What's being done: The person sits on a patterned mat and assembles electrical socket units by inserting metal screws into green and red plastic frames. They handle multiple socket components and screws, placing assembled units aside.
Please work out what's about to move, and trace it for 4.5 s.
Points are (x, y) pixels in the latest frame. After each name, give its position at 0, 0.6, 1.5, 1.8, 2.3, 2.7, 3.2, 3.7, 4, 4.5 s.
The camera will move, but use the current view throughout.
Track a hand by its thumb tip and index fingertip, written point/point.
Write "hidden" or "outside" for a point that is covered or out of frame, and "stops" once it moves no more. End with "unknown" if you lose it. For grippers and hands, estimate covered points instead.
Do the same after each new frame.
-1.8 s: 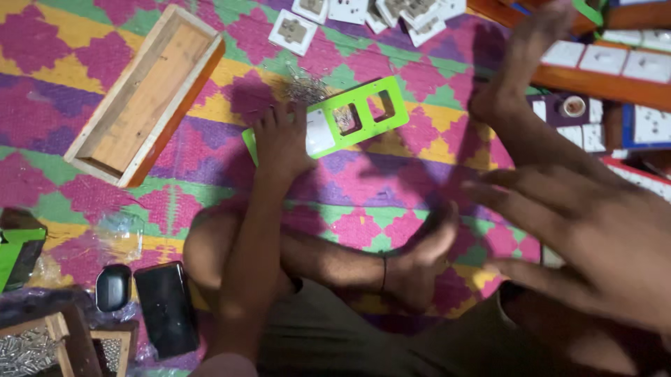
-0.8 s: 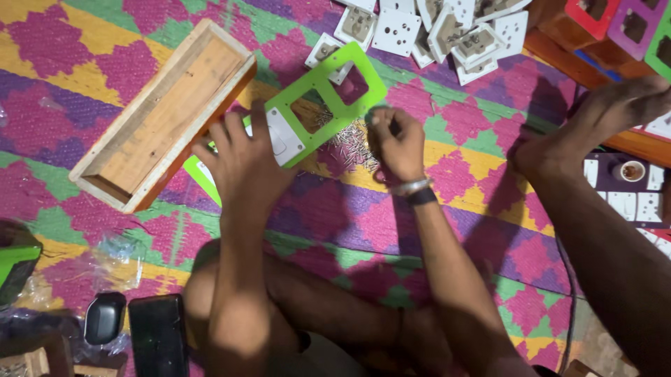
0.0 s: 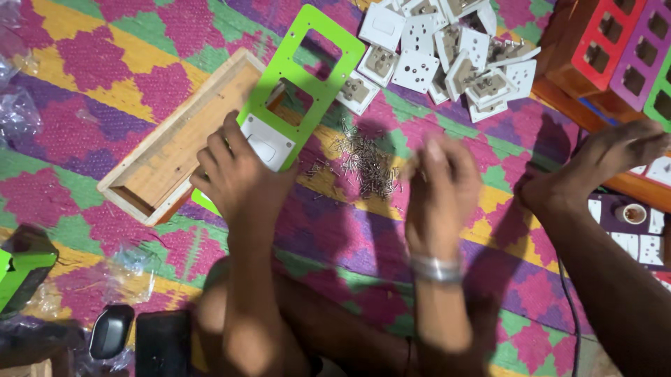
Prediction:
green plastic switchboard plate: (277, 113) (298, 125) (301, 131) (301, 134) (305, 135) (318, 140) (333, 159) (307, 119) (306, 137) (306, 137)
left hand: (297, 162)/(231, 114) (308, 168)/(243, 120) (313, 170)/(256, 125) (314, 171)/(257, 127) (317, 173)/(258, 127) (327, 181)/(266, 134) (341, 193)/(285, 153) (321, 158)/(265, 107) (319, 171)/(266, 125) (323, 165)/(276, 112)
right hand: (466, 131)/(479, 122) (528, 138)/(588, 127) (510, 120)/(560, 110) (501, 127)/(562, 111) (488, 137)/(563, 111) (480, 123)/(561, 92) (472, 114)/(559, 78) (490, 147)/(582, 110) (523, 146)/(619, 120) (621, 124)/(635, 130)

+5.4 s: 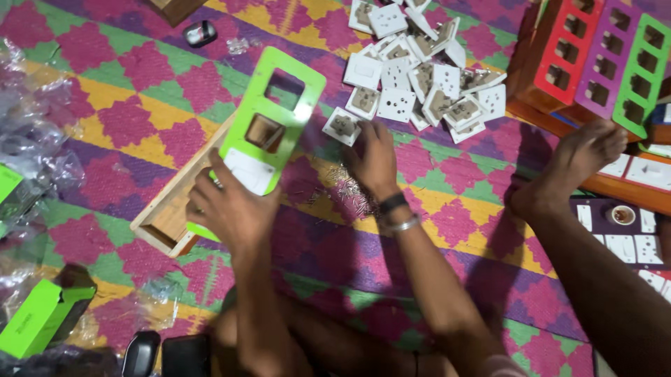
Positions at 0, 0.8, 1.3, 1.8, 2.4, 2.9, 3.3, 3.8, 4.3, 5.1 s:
green plastic switchboard plate: (257, 149) (317, 172) (324, 179) (327, 185) (295, 165) (316, 181) (321, 185) (320, 182) (328, 182) (328, 182)
white square switch module: (343, 126) (380, 172) (360, 184) (355, 180) (318, 147) (344, 169) (349, 173) (348, 170) stops
left hand: (281, 179)/(209, 152) (324, 199)/(295, 147) (329, 208)/(308, 153) (328, 209)/(316, 157) (312, 184)/(265, 148) (324, 202)/(295, 155) (324, 203)/(302, 159) (324, 203)/(301, 160) (328, 205)/(302, 165) (328, 204)/(301, 159)
right hand: (587, 131)/(606, 133) (429, 168)/(423, 158) (380, 184)/(380, 178) (360, 166)/(358, 150) (344, 215)/(353, 210) (376, 197)/(373, 192) (373, 186)/(370, 183) (371, 178)/(371, 178) (377, 177)/(376, 175) (383, 177)/(398, 175)

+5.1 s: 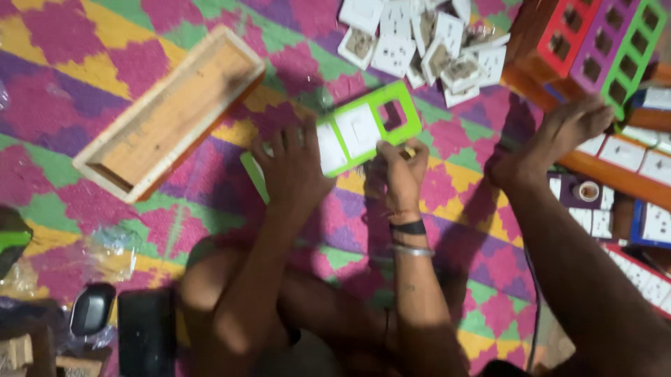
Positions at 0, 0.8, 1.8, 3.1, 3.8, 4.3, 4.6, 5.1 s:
green plastic switchboard plate: (331, 143) (327, 143) (339, 144) (338, 151) (349, 157) (349, 152) (315, 121) (320, 136)
white square switch module: (358, 130) (355, 129) (367, 132) (368, 143) (380, 154) (379, 147) (343, 107) (350, 124)
left hand: (329, 167)/(304, 114) (330, 168)/(307, 114) (340, 168)/(317, 117) (329, 173)/(323, 119) (328, 169)/(340, 124) (337, 172)/(336, 120) (316, 144)/(292, 97) (317, 158)/(300, 108)
right hand: (387, 142)/(403, 142) (383, 176)/(378, 176) (367, 155)/(369, 155) (401, 165)/(403, 155) (406, 136)/(403, 133) (400, 126)/(409, 131) (362, 172)/(364, 165) (354, 172)/(357, 168)

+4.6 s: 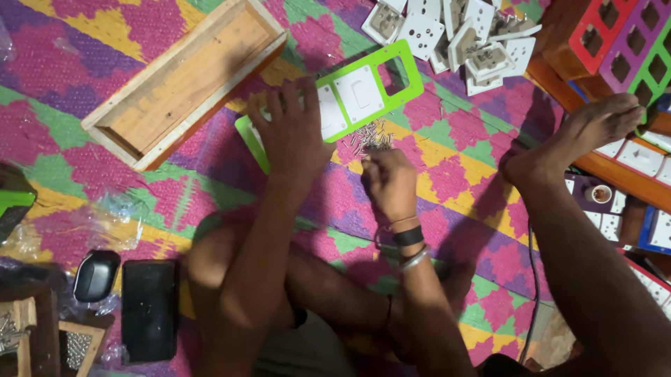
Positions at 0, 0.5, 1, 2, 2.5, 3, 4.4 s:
green plastic switchboard plate: (329, 107) (334, 123) (337, 127) (352, 143) (357, 142) (373, 162) (345, 138)
white square switch module: (359, 94) (364, 112) (368, 116) (379, 137) (384, 132) (392, 144) (361, 117)
left hand: (327, 131)/(308, 80) (328, 144)/(315, 91) (329, 145)/(318, 93) (333, 155)/(341, 106) (347, 164)/(337, 107) (382, 197)/(405, 142) (338, 143)/(363, 111)
right hand: (371, 162)/(374, 156) (362, 162)/(366, 158) (369, 169)/(371, 162) (377, 120)/(376, 117) (418, 120)/(428, 119) (437, 136)/(418, 149) (397, 119)/(390, 117)

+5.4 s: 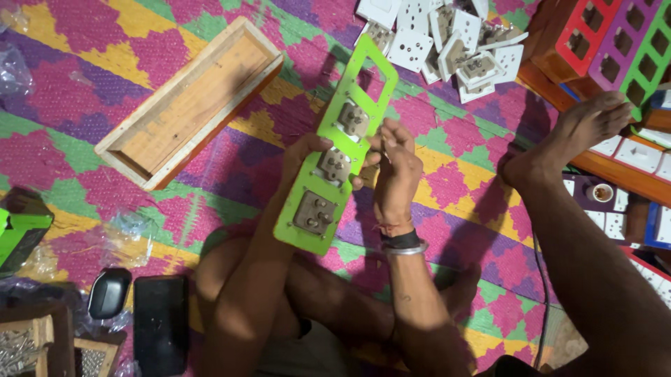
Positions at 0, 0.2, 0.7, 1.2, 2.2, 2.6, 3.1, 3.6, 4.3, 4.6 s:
green plastic switchboard plate: (339, 147) (340, 149) (327, 138) (346, 159) (350, 166) (351, 167) (353, 171) (354, 170) (375, 158) (378, 153)
white square switch module: (353, 119) (356, 123) (339, 112) (364, 133) (369, 144) (368, 145) (372, 151) (377, 147) (396, 138) (400, 133)
left hand: (325, 142)/(361, 130) (324, 140)/(358, 128) (317, 139)/(347, 129) (343, 160)/(353, 114) (353, 170)/(367, 115) (354, 173)/(366, 117) (360, 178)/(371, 120) (362, 181)/(375, 124) (354, 167)/(374, 134) (351, 160)/(366, 133)
right hand: (395, 142)/(387, 122) (405, 142)/(391, 129) (390, 149)/(393, 144) (403, 138)/(403, 136) (388, 122)/(384, 120) (385, 123)/(386, 122) (394, 117)/(394, 127) (398, 123)/(403, 127) (416, 99)/(409, 118) (426, 92)/(419, 108)

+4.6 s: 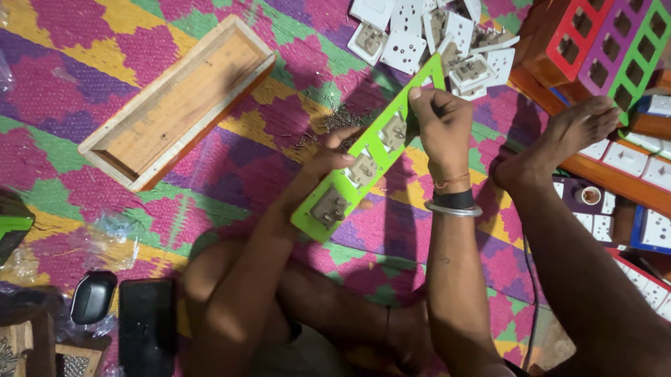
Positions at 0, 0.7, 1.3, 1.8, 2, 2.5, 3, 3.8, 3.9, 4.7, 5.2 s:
green plastic switchboard plate: (372, 152) (332, 119) (334, 123) (349, 135) (349, 136) (349, 136) (350, 135) (341, 127) (334, 135) (323, 111) (291, 108)
white square switch module: (393, 132) (347, 90) (350, 99) (368, 112) (368, 113) (368, 114) (368, 112) (358, 101) (348, 106) (335, 85) (297, 75)
left hand: (344, 159)/(360, 131) (305, 130)/(319, 92) (320, 138)/(327, 102) (330, 145)/(340, 111) (331, 147)/(344, 114) (331, 148)/(343, 115) (332, 148)/(343, 113) (313, 135)/(335, 107) (311, 134)/(337, 109) (305, 124)/(314, 93) (268, 118)/(283, 87)
right hand: (419, 90)/(413, 106) (371, 152)/(371, 146) (364, 152)/(360, 145) (385, 145)/(384, 142) (385, 143)/(379, 141) (377, 139)/(373, 139) (375, 138)/(377, 145) (394, 155)/(378, 131) (391, 153)/(371, 133) (383, 146)/(379, 143) (356, 136)/(352, 131)

